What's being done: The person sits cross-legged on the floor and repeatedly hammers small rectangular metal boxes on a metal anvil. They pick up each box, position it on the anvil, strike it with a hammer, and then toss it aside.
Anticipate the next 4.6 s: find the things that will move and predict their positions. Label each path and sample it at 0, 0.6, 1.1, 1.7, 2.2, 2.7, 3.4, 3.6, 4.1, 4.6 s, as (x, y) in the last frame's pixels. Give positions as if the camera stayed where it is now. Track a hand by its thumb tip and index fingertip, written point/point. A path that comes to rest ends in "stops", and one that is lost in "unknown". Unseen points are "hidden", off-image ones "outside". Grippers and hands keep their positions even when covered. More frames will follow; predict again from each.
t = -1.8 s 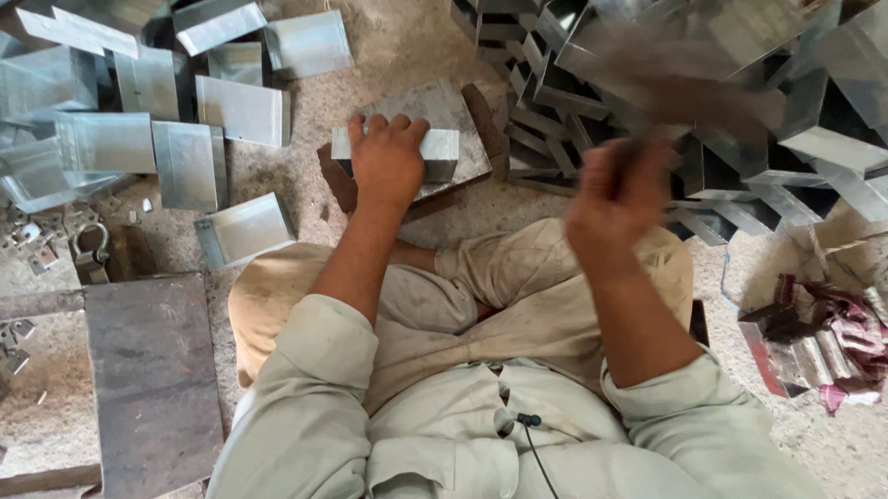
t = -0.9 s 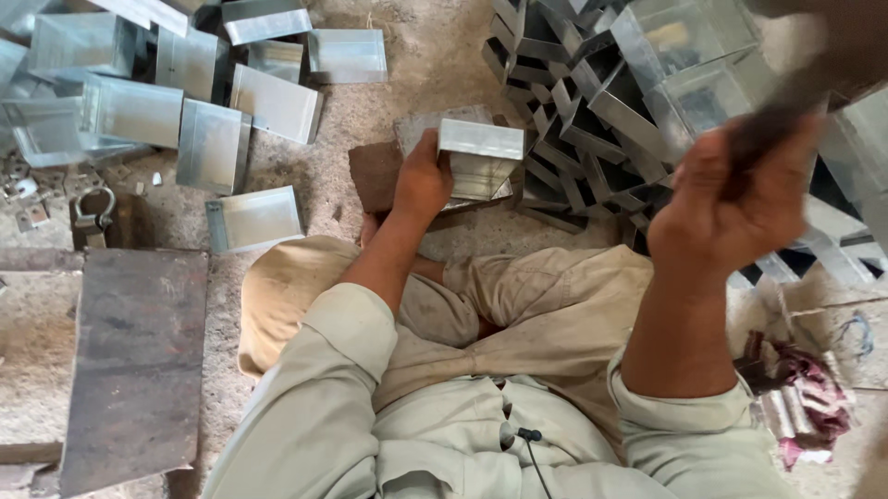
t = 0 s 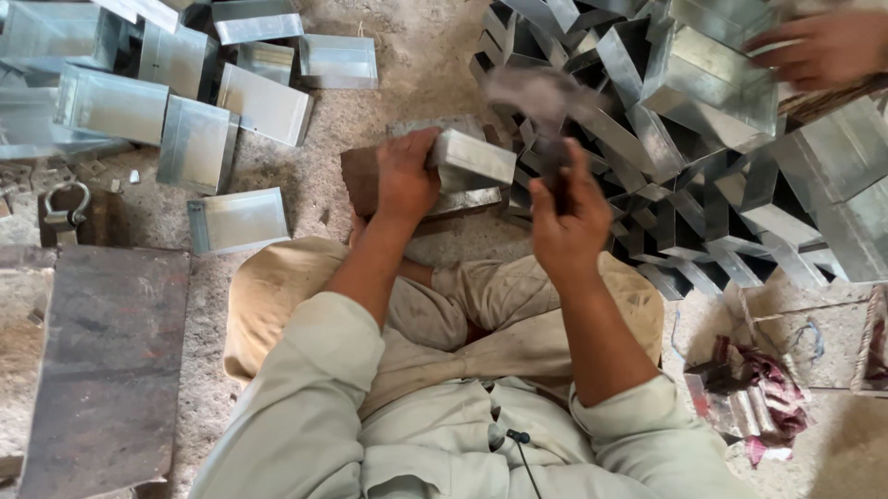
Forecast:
hammer: (549, 139) (512, 193) (514, 219) (753, 192) (556, 210) (587, 194) (532, 210) (527, 214) (537, 202) (522, 184)
small rectangular metal box: (472, 164) (414, 181) (426, 183) (443, 156) (451, 163) (410, 210) (409, 190) (412, 211) (403, 184) (411, 185)
left hand: (431, 162)/(440, 137) (427, 170)/(443, 164) (447, 208)/(420, 145) (458, 210)/(414, 115) (458, 218)/(415, 121) (429, 187)/(386, 163) (413, 192)/(365, 140) (388, 219)/(414, 163) (396, 173)/(409, 160) (410, 176)/(422, 163)
right hand: (537, 180)/(558, 149) (507, 210)/(520, 178) (505, 229)/(508, 212) (701, 216)/(709, 196) (542, 219)/(562, 189) (568, 201)/(579, 188) (519, 209)/(523, 190) (515, 213)/(521, 193) (526, 210)/(542, 182) (508, 200)/(519, 190)

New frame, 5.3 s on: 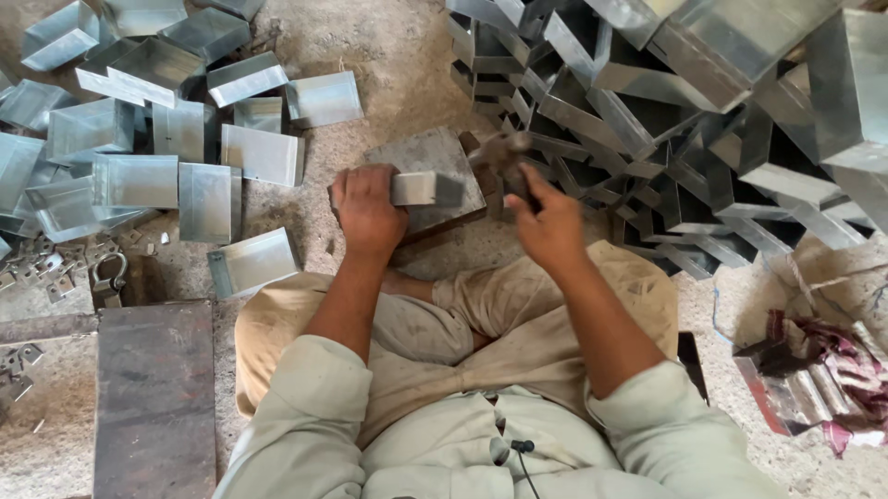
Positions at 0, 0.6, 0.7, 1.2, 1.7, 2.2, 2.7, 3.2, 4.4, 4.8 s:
hammer: (513, 180) (440, 157) (453, 143) (489, 172) (554, 132) (489, 193) (489, 194) (489, 200) (524, 198) (544, 175)
small rectangular metal box: (391, 191) (443, 189) (441, 182) (422, 239) (403, 214) (405, 204) (404, 203) (409, 193) (402, 214) (389, 211)
left hand: (386, 194)/(390, 171) (421, 184)/(417, 163) (420, 176)/(414, 166) (409, 229)/(392, 230) (384, 202)/(399, 186) (400, 193)/(411, 182) (394, 198)/(407, 182) (424, 236)/(387, 157) (411, 237)/(382, 165) (393, 195)/(374, 184)
right hand: (505, 195)/(523, 159) (451, 171)/(449, 123) (451, 163)/(456, 122) (479, 184)/(489, 175) (530, 150)/(548, 126) (492, 199)/(508, 174) (484, 208)/(493, 183) (486, 218)/(492, 198) (513, 208)/(527, 179) (511, 186)/(532, 153)

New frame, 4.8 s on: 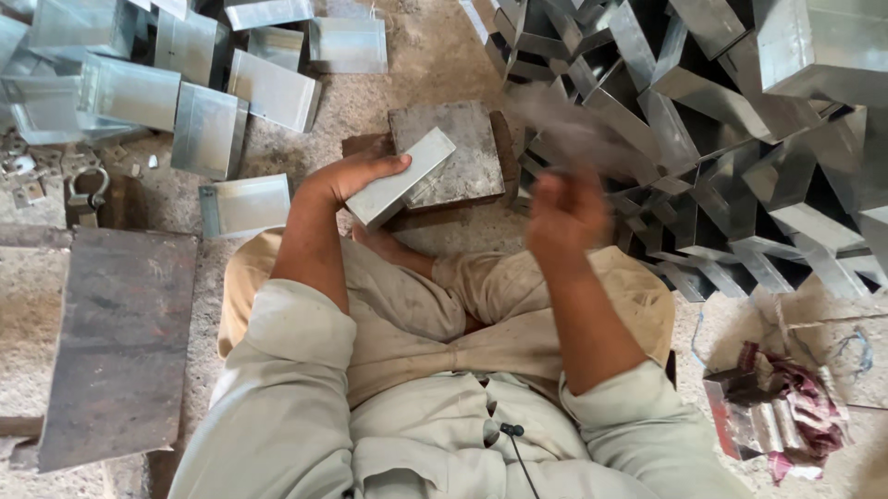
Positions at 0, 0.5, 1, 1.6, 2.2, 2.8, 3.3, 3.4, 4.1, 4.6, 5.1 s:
hammer: (576, 166) (508, 172) (746, 193) (530, 173) (523, 140) (484, 174) (483, 167) (480, 157) (486, 175) (477, 174) (535, 211)
small rectangular metal box: (401, 177) (406, 183) (448, 122) (451, 122) (400, 163) (401, 182) outside stops
left hand: (407, 162)/(387, 147) (412, 176)/(381, 139) (444, 179)/(398, 86) (450, 182)/(401, 85) (400, 150)/(387, 146) (405, 216)/(391, 152) outside outside unknown
right hand: (540, 172)/(567, 141) (502, 182)/(515, 160) (698, 226)/(728, 177) (525, 182)/(531, 162) (511, 160)/(532, 128) (480, 193)/(490, 166) (480, 186)/(490, 165) (477, 180)/(487, 159) (477, 195)/(491, 169) (470, 199)/(489, 164) (609, 161)/(625, 146)

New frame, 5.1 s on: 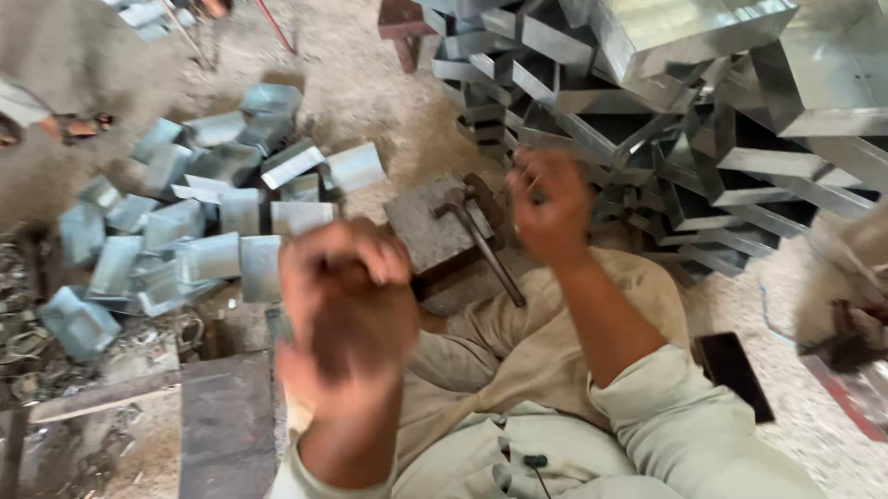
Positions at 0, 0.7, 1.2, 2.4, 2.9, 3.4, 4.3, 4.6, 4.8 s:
hammer: (479, 243) (479, 243) (475, 226) (487, 175) (469, 213) (494, 220) (521, 194) (484, 212) (477, 224)
small rectangular metal box: (691, 30) (578, 132) (398, 243) (407, 234) (407, 233) (430, 232) (414, 253) stops
left hand: (285, 348)/(351, 256) (383, 218)/(423, 223) (369, 236)/(364, 219) (404, 225)/(413, 218) (405, 229)/(413, 216) (424, 225)/(407, 204) (407, 243)/(399, 239) (405, 244)/(393, 234) (416, 245)/(392, 227)
right hand: (517, 177)/(520, 161) (561, 216)/(577, 198) (470, 259)/(479, 225) (487, 212)/(496, 174) (478, 233)/(478, 201) (496, 241)/(498, 215) (502, 216)/(514, 191) (482, 232)/(485, 204) (482, 241)/(483, 212)

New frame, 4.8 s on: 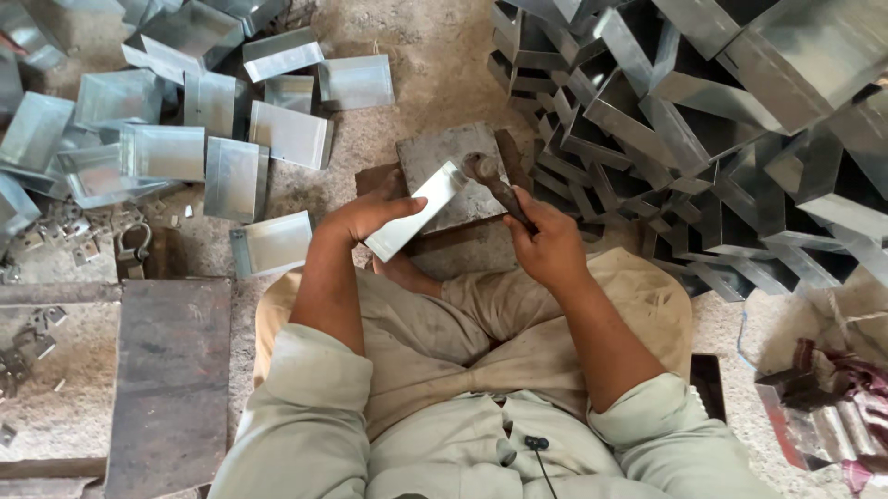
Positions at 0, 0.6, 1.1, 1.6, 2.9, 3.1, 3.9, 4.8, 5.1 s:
hammer: (505, 198) (526, 204) (528, 201) (622, 167) (513, 181) (531, 182) (484, 204) (501, 215) (511, 215)
small rectangular metal box: (415, 211) (428, 183) (430, 207) (431, 179) (446, 190) (431, 234) (439, 236) (414, 220) (417, 214)
left hand: (423, 204)/(390, 172) (452, 176)/(395, 149) (394, 193)/(394, 168) (420, 185)/(430, 166) (419, 181)/(433, 159) (422, 209)/(400, 185) (427, 217)/(399, 199) (410, 203)/(394, 171) (410, 190)/(393, 176)
right hand: (507, 219)/(516, 186) (517, 212)/(516, 215) (518, 212)/(520, 205) (580, 194)/(628, 153) (516, 211)/(525, 174) (525, 211)/(543, 174) (489, 225)/(490, 193) (505, 233)/(508, 207) (514, 233)/(521, 212)

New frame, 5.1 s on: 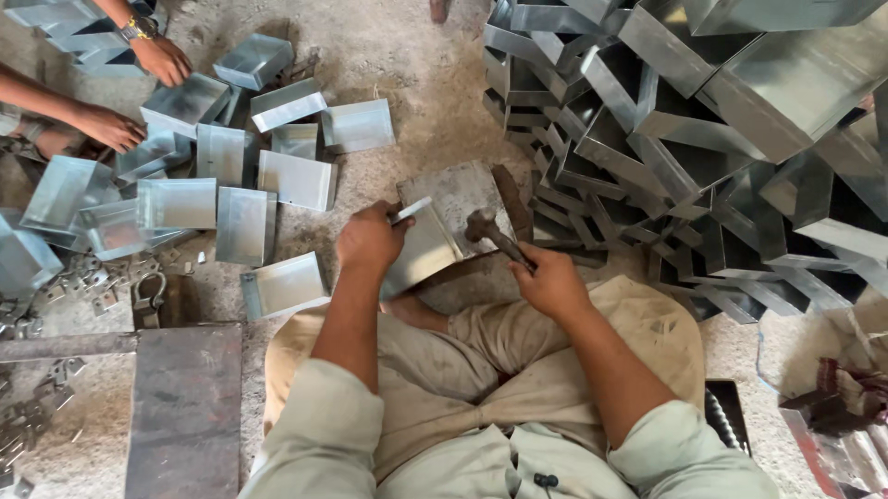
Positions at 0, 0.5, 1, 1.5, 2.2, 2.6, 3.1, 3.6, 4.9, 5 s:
hammer: (508, 247) (519, 223) (514, 238) (509, 235) (512, 257) (511, 266) (511, 266) (511, 266) (535, 197) (561, 180)
small rectangular metal box: (416, 249) (417, 230) (428, 220) (422, 229) (197, 145) (197, 145) (197, 145) hidden hidden hidden
small rectangular metal box: (777, 14) (777, 14) (777, 14) (777, 14) (777, 14) (777, 14) outside (490, 170) (420, 226) (421, 222)
left hand: (410, 225)/(394, 213) (412, 222)/(424, 212) (441, 232)/(408, 184) (436, 268)/(403, 194) (399, 229)/(374, 190) (411, 244)/(400, 214) (412, 232)/(405, 207) (360, 203)/(417, 204) (427, 217)/(437, 205) (429, 222)/(434, 200)
right hand: (511, 264)/(517, 244) (518, 245)/(529, 216) (515, 257)/(518, 240) (511, 255)/(510, 237) (511, 250)/(531, 211) (700, 149)/(734, 124) (670, 21)/outside (535, 235)/(510, 203) (539, 228)/(546, 189) (559, 217)/(574, 178)

